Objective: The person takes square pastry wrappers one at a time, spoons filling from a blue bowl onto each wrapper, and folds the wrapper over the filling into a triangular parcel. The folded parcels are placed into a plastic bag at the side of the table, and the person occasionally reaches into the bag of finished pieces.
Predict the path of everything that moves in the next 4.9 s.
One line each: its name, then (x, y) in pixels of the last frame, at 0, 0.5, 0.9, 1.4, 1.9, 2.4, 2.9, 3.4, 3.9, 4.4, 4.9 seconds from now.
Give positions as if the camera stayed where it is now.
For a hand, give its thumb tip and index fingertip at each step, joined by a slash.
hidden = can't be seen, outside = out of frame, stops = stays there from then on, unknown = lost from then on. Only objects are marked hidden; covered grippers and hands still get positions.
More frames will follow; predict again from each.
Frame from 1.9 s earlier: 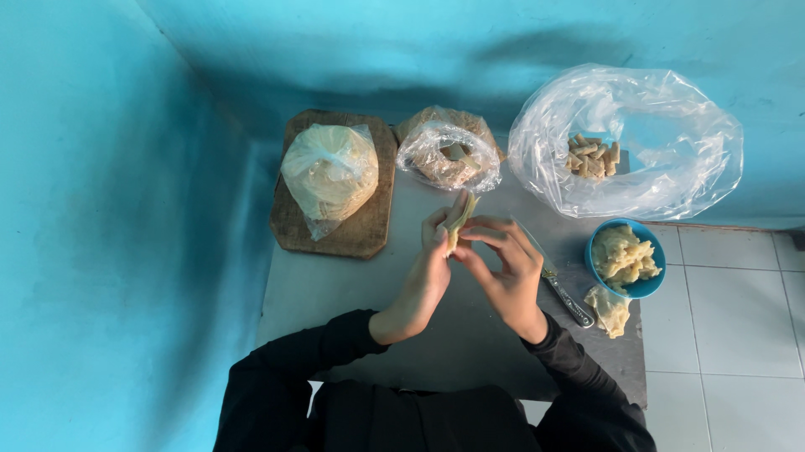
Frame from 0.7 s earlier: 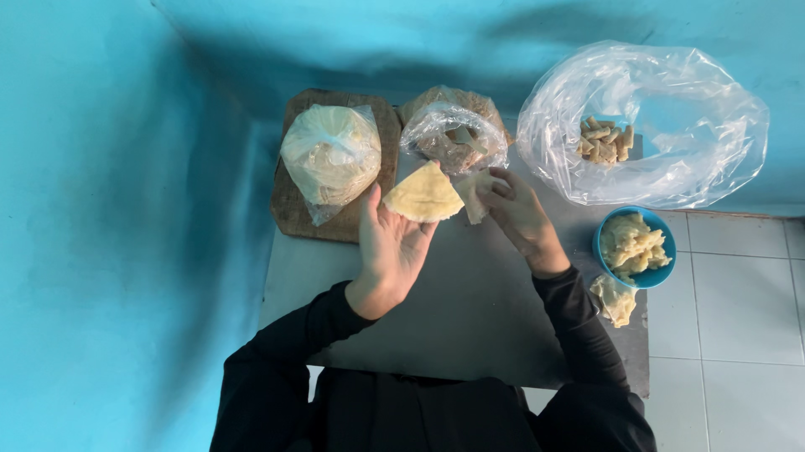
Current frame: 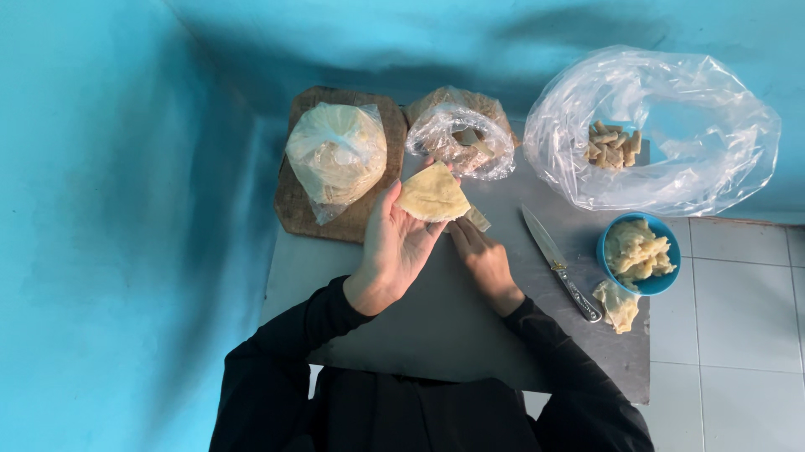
thin yellow pastry wrapper stack: (434, 195) (438, 199) (444, 199) (459, 210) (456, 217) (461, 214) (451, 212) (441, 206) (413, 183) (422, 189) (424, 191)
thin pastry wrapper: hidden hidden hidden hidden hidden hidden (467, 219) (462, 200) (492, 202) (466, 216) (468, 220)
left hand: (397, 181)/(436, 158) (404, 185)/(441, 163) (407, 185)/(451, 167) (411, 201)/(472, 174) (431, 216)/(469, 179) (438, 228)/(469, 182) (436, 215)/(462, 177) (420, 204)/(450, 186) (376, 182)/(415, 157) (387, 182)/(430, 161) (386, 183)/(429, 161)
right hand: (466, 244)/(453, 220) (447, 245)/(451, 227) (451, 251)/(450, 231) (445, 245)/(461, 230) (441, 248)/(457, 232) (453, 241)/(461, 232) (489, 207)/(488, 203) (462, 204)/(465, 182) (505, 186)/(493, 180) (485, 228)/(468, 200) (464, 245)/(452, 220)

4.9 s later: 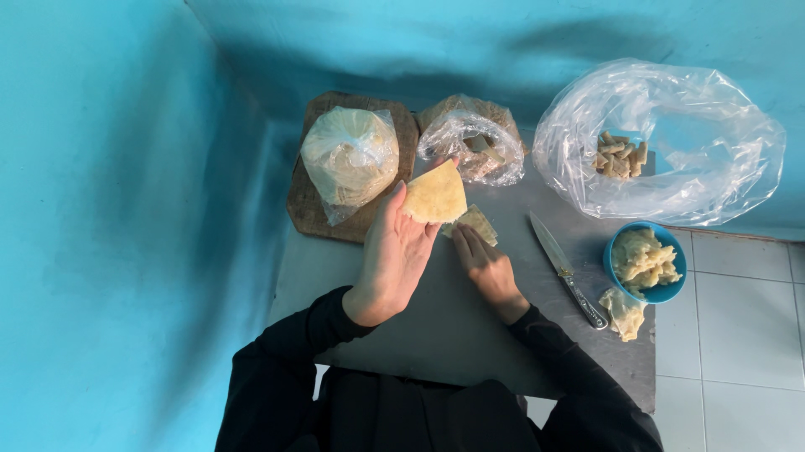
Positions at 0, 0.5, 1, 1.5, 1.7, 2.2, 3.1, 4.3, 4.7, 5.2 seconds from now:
thin yellow pastry wrapper stack: (435, 195) (439, 197) (454, 207) (466, 207) (468, 208) (462, 207) (459, 198) (448, 207) (443, 202) (455, 211)
thin pastry wrapper: hidden hidden hidden hidden hidden hidden (453, 209) (496, 193) (499, 204) (482, 233)
left hand: (398, 185)/(440, 165) (402, 185)/(445, 162) (419, 195)/(464, 170) (435, 206)/(477, 180) (436, 207)/(476, 180) (434, 217)/(473, 181) (444, 212)/(465, 174) (446, 204)/(457, 174) (437, 192)/(462, 176) (449, 200)/(473, 186)
right hand: (470, 250)/(459, 226) (458, 255)/(453, 235) (474, 246)/(487, 241) (442, 237)/(456, 224) (445, 236)/(454, 229) (452, 226)/(463, 217) (460, 224)/(466, 214) (517, 178)/(515, 166) (512, 205)/(512, 180) (482, 250)/(477, 220)

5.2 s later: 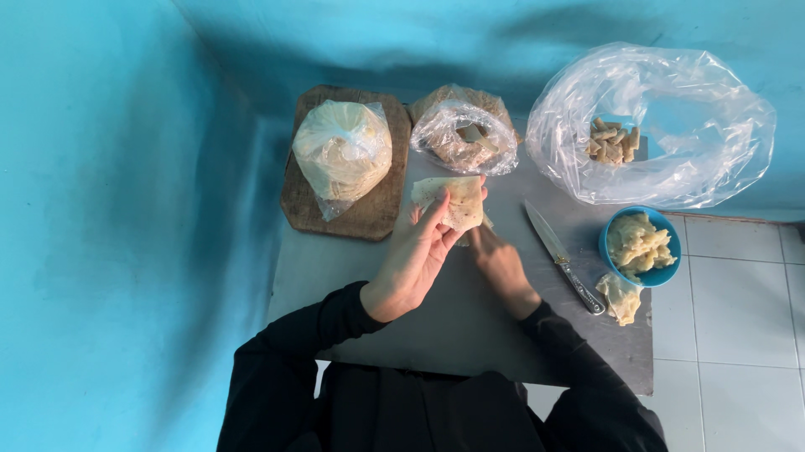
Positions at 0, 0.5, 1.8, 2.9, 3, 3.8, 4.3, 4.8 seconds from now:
thin yellow pastry wrapper stack: (450, 202) (452, 204) (473, 212) (463, 223) stops
thin pastry wrapper: (478, 225) (480, 226) (473, 242) hidden hidden hidden hidden hidden
left hand: (444, 191)/(468, 177) (445, 191)/(471, 180) (464, 207)/(471, 203) (448, 250)/(432, 250) (448, 251)/(435, 244) (433, 269)/(437, 244) stops
right hand: (478, 241)/(472, 212) (470, 255)/(460, 233) (497, 226)/(487, 221) (467, 248)/(479, 252) (467, 248)/(480, 251) (575, 278)/(606, 264) (575, 273)/(608, 256) (575, 273)/(593, 260)

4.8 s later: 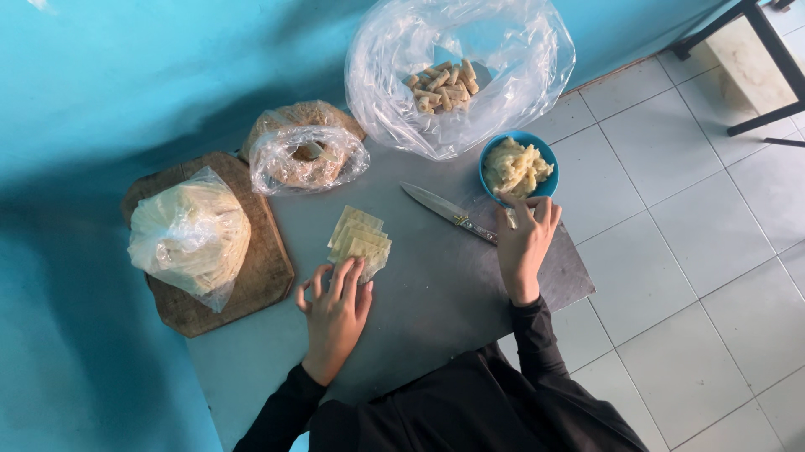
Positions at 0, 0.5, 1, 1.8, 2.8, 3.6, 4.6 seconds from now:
left hand: (369, 283)/(357, 259) (369, 283)/(357, 259) (370, 284)/(358, 259) (399, 287)/(376, 255) (393, 288)/(373, 255) (385, 291)/(366, 259) (387, 291)/(367, 259)
right hand: (495, 212)/(503, 194) (494, 209)/(499, 194) (493, 208)/(506, 196) (392, 258)/(365, 235) (497, 210)/(528, 173) (523, 213)/(525, 198) (489, 214)/(505, 195)

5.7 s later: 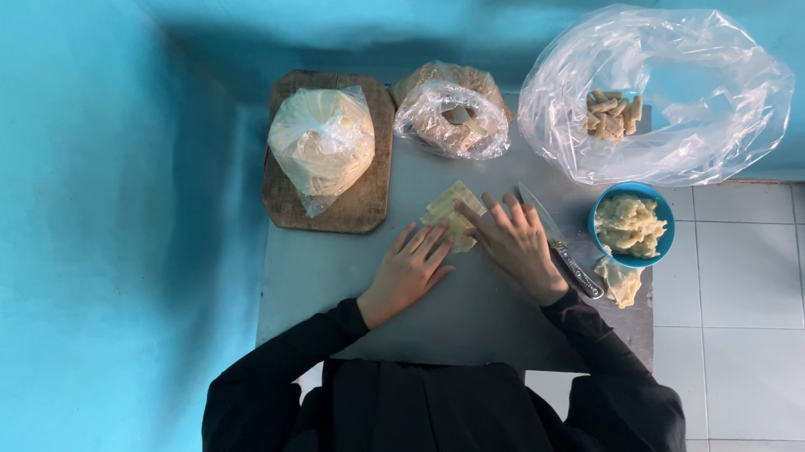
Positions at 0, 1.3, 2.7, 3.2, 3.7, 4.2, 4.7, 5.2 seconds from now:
right hand: (469, 231)/(458, 200) (467, 235)/(456, 203) (548, 247)/(568, 223) (575, 257)/(596, 240) (570, 235)/(582, 224) (569, 234)/(590, 234) (496, 242)/(489, 219) (476, 244)/(453, 217)

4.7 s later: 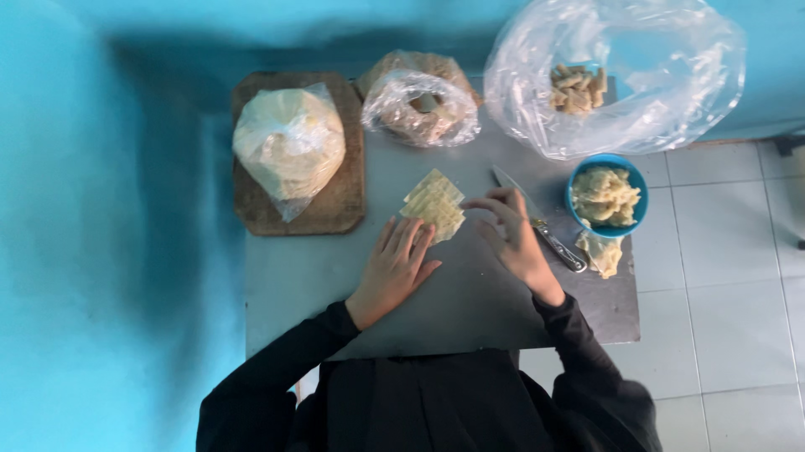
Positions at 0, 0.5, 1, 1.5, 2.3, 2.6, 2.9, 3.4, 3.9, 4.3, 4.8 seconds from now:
left hand: (438, 263)/(431, 224) (439, 261)/(431, 230) (439, 259)/(432, 226) (439, 260)/(433, 227) (438, 259)/(432, 226) (438, 258)/(432, 227) (436, 258)/(430, 227) (433, 257)/(428, 225) (432, 257)/(426, 226) (434, 257)/(426, 226) (407, 246)/(421, 223)
right hand: (479, 228)/(470, 205) (460, 231)/(434, 208) (474, 211)/(434, 196) (480, 191)/(436, 174) (470, 222)/(432, 200) (469, 228)/(434, 209) (487, 229)/(461, 202) (576, 252)/(623, 235) (578, 266)/(603, 243) (569, 262)/(574, 250) (445, 134)/(463, 109)

